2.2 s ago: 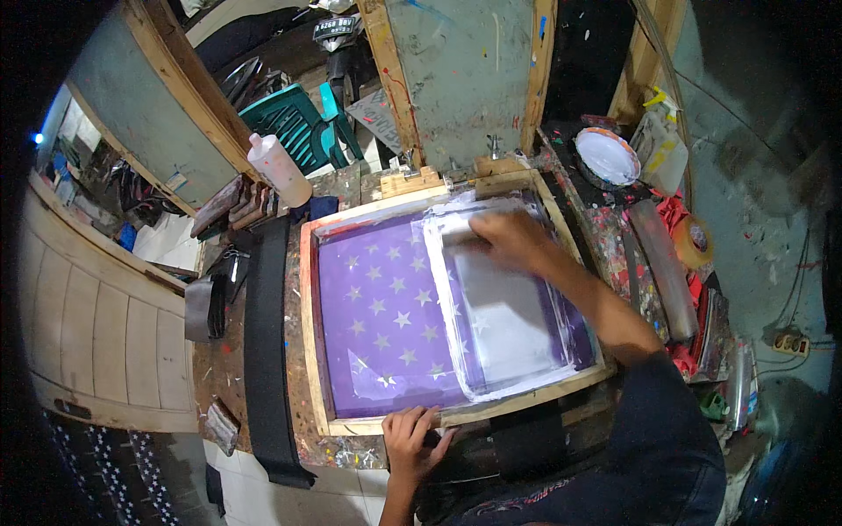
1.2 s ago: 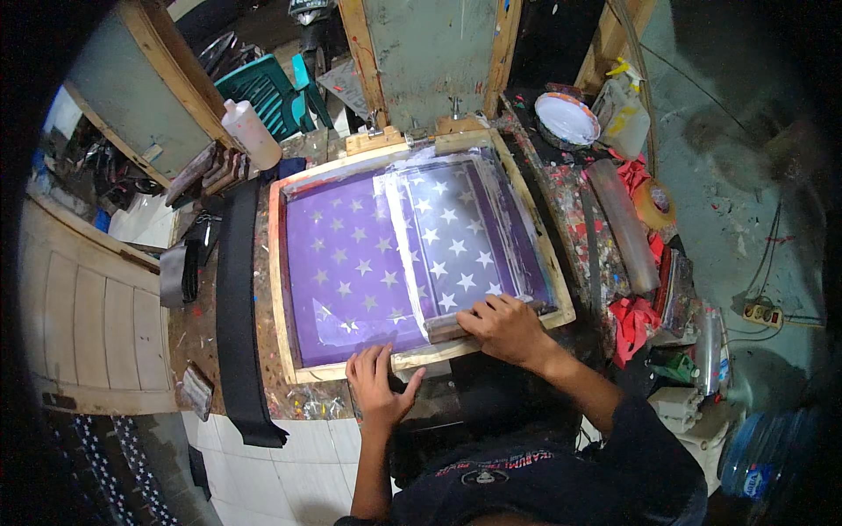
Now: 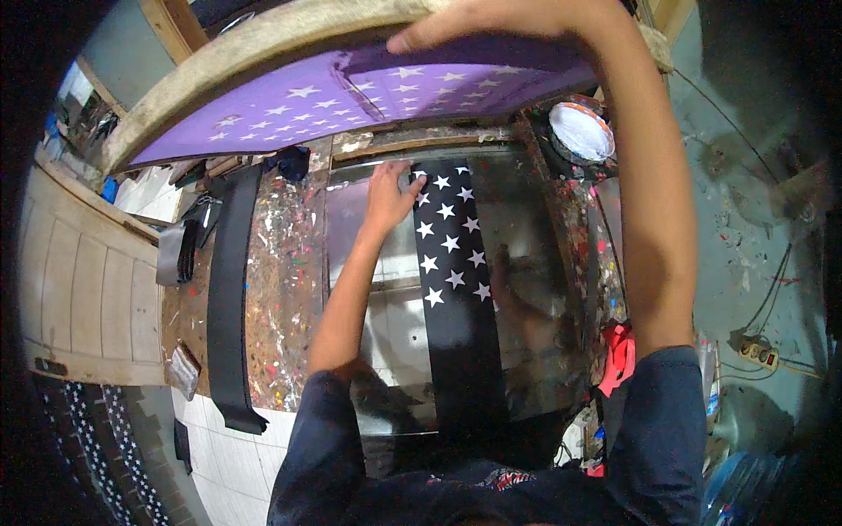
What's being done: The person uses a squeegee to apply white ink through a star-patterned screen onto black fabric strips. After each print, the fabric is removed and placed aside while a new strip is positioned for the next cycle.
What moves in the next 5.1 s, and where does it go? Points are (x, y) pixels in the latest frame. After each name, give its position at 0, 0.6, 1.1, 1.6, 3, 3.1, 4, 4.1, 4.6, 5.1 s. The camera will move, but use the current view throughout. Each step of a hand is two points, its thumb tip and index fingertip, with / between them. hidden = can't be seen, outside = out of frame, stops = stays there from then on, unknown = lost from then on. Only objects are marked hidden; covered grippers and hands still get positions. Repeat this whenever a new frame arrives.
wooden printing screen with purple star stencil: (375, 82) (348, 78) hidden hidden (367, 81) (366, 86) (360, 83) (362, 81) (357, 82) (385, 246)
black fabric strip: (459, 302) (437, 295) (295, 365) (258, 387) stops
black fabric strip: hidden (475, 278) (475, 278) (475, 278) (462, 301) (460, 303) (461, 300) (461, 304) (458, 332) (453, 385)
left hand: (426, 176)/(412, 162) (356, 154)/(353, 151) (147, 309)/(149, 309) (374, 320)/(353, 278) unknown
right hand: (406, 47)/outside (413, 21)/outside unknown

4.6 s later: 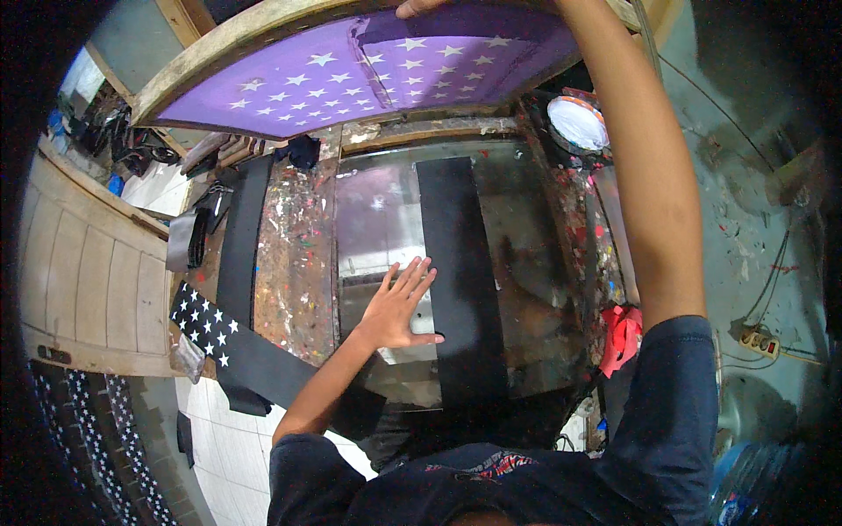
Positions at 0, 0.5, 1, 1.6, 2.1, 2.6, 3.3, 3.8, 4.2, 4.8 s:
wooden squeegee: hidden (469, 275) (466, 303) (441, 132) (444, 173) (446, 231) (466, 318) (464, 139) hidden hidden
wooden printing screen with purple star stencil: (368, 68) (392, 220) (405, 241) (407, 240) (408, 238) (404, 243) (406, 242) (383, 172) (380, 68) (382, 67)
black fabric strip: (461, 308) (456, 349) (456, 349) (456, 349) (456, 349) (456, 349) (456, 349) (456, 349) (465, 286) (452, 280)
right hand: (415, 16)/outside (455, 301)/(478, 252) (472, 305)/(466, 280) (429, 149)/(433, 125) (441, 184)/(446, 165) (449, 232)/(452, 218) (464, 336)/(463, 314) (460, 200)/(463, 102) (425, 39)/outside (423, 19)/outside

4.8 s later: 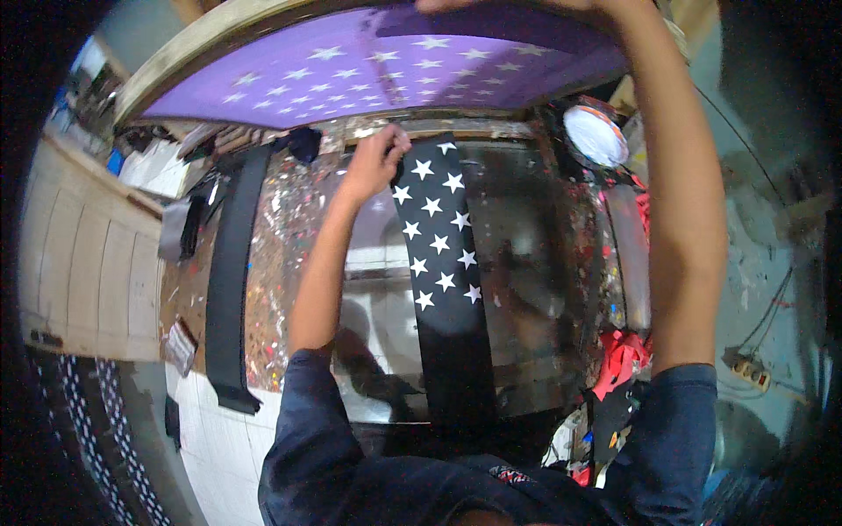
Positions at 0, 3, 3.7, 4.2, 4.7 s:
wooden printing screen with purple star stencil: (388, 63) (336, 59) (359, 56) (369, 50) (370, 56)
black fabric strip: (447, 289) (258, 347) stops
black fabric strip: hidden (239, 238) (240, 249) (237, 255) (302, 281)
left hand: (403, 147)/(401, 139) (258, 278)/(248, 272) (250, 286)/(243, 275) (251, 289)/(238, 275) (328, 318)/(323, 316)
right hand: (438, 13)/outside outside outside (441, 0)/outside outside

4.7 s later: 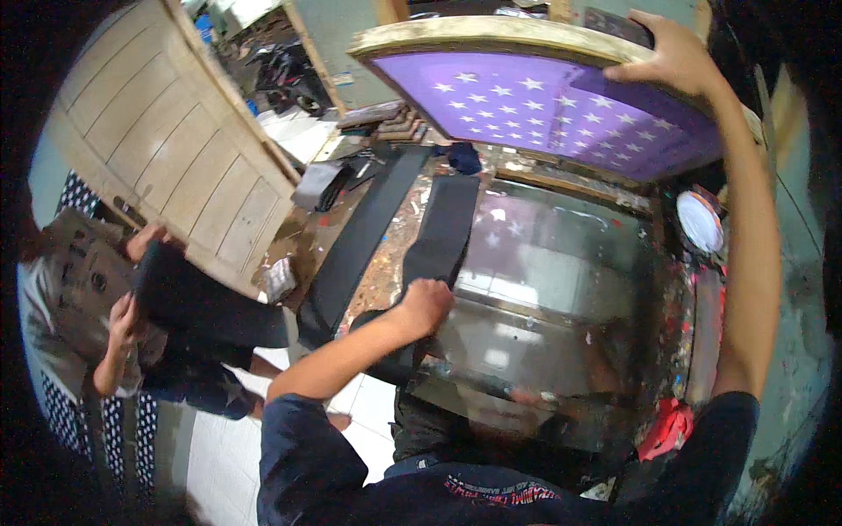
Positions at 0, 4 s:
wooden printing screen with purple star stencil: (553, 103) (570, 124)
black fabric strip: (428, 270) (538, 326)
left hand: (438, 309)/(433, 307) (569, 213)/(567, 204)

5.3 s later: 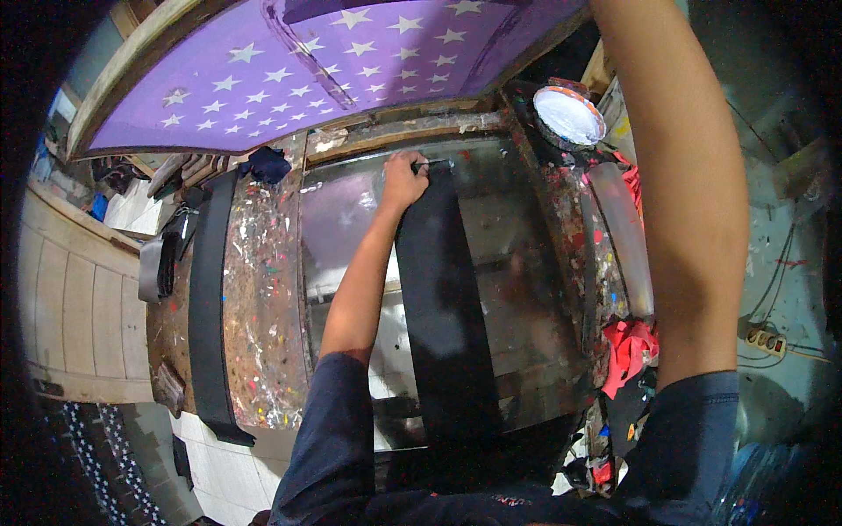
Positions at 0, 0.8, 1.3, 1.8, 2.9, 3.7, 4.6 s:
wooden squeegee: hidden hidden hidden hidden (443, 328) (411, 157) (436, 306)
wooden printing screen with purple star stencil: (322, 66) hidden hidden hidden (377, 265) stops
black fabric strip: (445, 300) (445, 304) (446, 303) (446, 299) (456, 410) stops
left hand: (423, 170)/(421, 162) (407, 358)/(401, 277) (411, 358)/(401, 276) (414, 358)/(402, 278) (386, 383)/(364, 357) (390, 389)/(371, 368) (389, 393)/(352, 365)

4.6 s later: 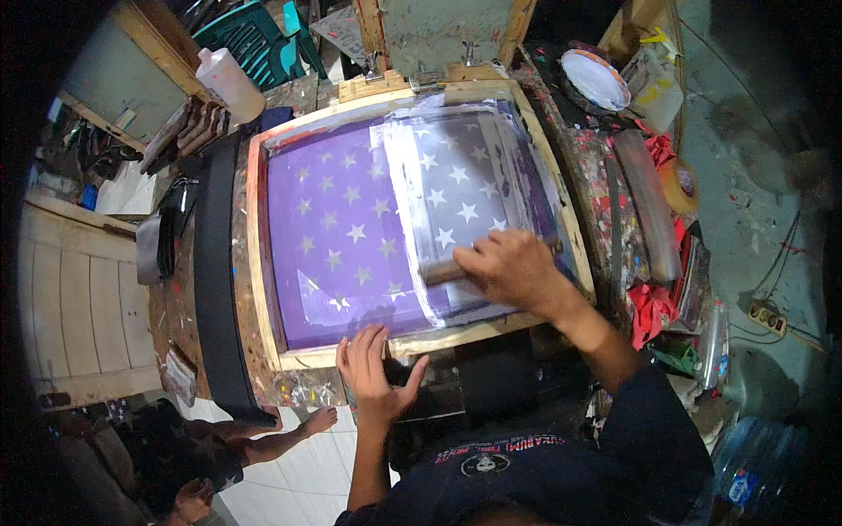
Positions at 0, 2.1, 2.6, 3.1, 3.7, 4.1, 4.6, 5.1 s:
wooden squeegee: (471, 266) hidden hidden hidden hidden (514, 206) (483, 294) (435, 94)
wooden printing screen with purple star stencil: (405, 221) hidden hidden hidden (370, 14) (420, 178) (407, 225) (406, 220)
black fabric strip: (497, 375) (416, 260) (275, 290) (235, 310) hidden hidden hidden hidden
black fabric strip: hidden (483, 259) (483, 259) (483, 259) (477, 261) (503, 369) stops
left hand: (421, 359)/(383, 332) (274, 98)/(270, 91) (115, 297)/(107, 300) (470, 254)/(449, 195) (446, 279)/(428, 205) (416, 326)/(341, 277) (420, 347)/(397, 321) (421, 353)/(400, 330)

